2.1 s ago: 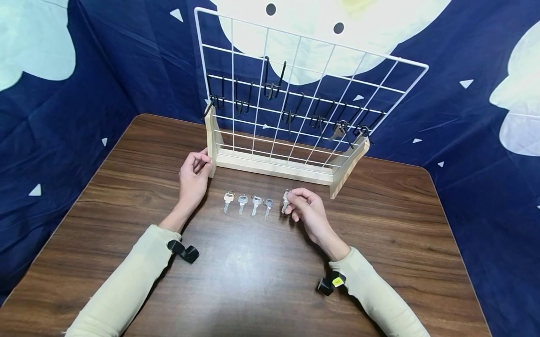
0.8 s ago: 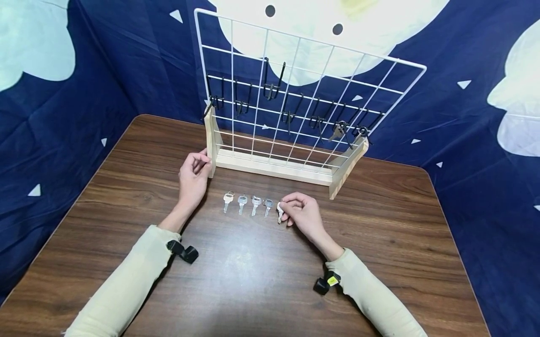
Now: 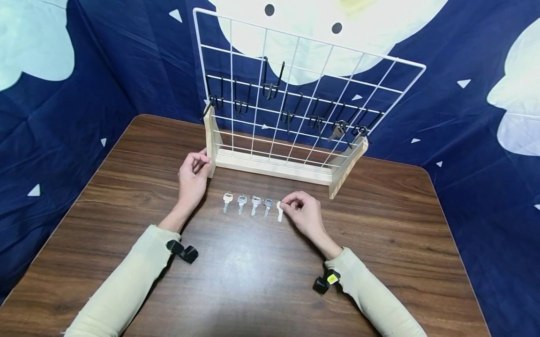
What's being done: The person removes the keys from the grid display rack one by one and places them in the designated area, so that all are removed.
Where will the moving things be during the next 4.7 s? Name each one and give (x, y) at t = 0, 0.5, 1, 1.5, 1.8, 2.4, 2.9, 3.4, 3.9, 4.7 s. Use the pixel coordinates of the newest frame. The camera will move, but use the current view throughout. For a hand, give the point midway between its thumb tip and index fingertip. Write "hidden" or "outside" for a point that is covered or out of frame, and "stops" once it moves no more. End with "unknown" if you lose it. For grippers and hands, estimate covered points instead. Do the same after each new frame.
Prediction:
right hand: (275, 204) (275, 205) (275, 200) (279, 195) (284, 190) (302, 173) (320, 157) (335, 144) (335, 136) (336, 137)

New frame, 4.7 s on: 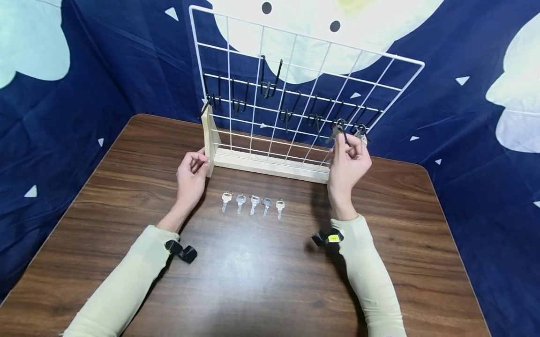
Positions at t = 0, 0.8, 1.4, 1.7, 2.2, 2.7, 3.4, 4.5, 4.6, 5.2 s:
silver key with ring: (336, 132) (333, 140) (333, 149) (334, 152) (335, 156) (336, 160) (338, 164) (314, 193) (312, 194) (299, 206)
right hand: (334, 135) (331, 136) (333, 139) (334, 142) (335, 146) (335, 149) (337, 155) (313, 186) (310, 188) (293, 200)

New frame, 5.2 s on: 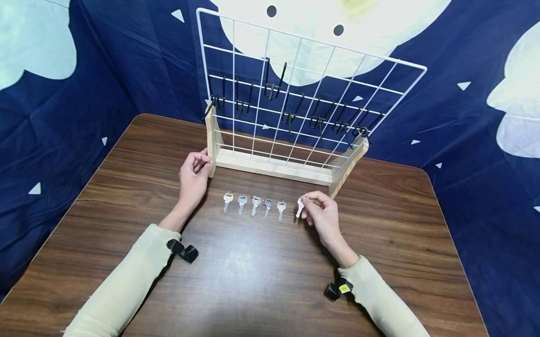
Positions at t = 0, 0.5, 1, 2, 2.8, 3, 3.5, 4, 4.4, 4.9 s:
silver key with ring: (300, 207) (297, 210) stops
right hand: (295, 201) (294, 204) (291, 204) (291, 207) (291, 209) (291, 207) (295, 202) (304, 196) (323, 186) (343, 166)

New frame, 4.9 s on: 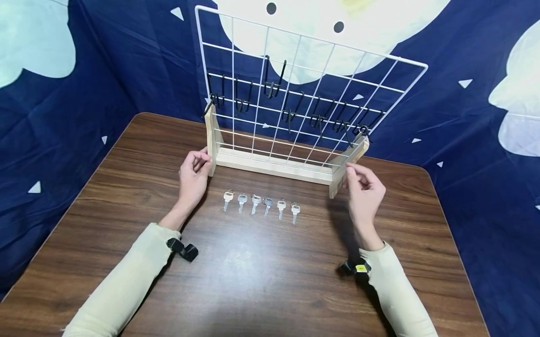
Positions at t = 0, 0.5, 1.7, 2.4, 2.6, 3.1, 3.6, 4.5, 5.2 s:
silver key with ring: (359, 139) (359, 139) (359, 139) (359, 145) (359, 148) (360, 154) (354, 163) (336, 181) (323, 197)
right hand: (343, 165) (353, 146) (345, 146) (351, 144) (353, 146) (357, 147) (354, 155) (335, 174) (322, 191)

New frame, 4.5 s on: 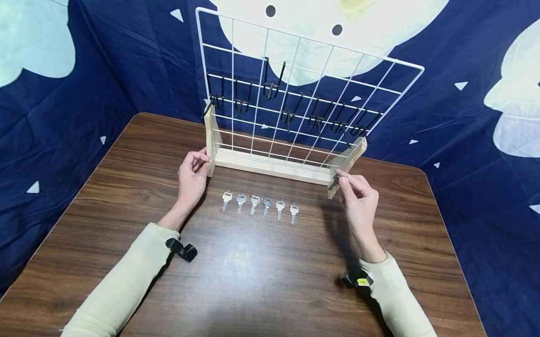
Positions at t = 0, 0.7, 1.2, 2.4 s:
silver key with ring: (334, 182) (321, 197) (310, 209) (305, 215)
right hand: (334, 175) (320, 192) (307, 204) (304, 210)

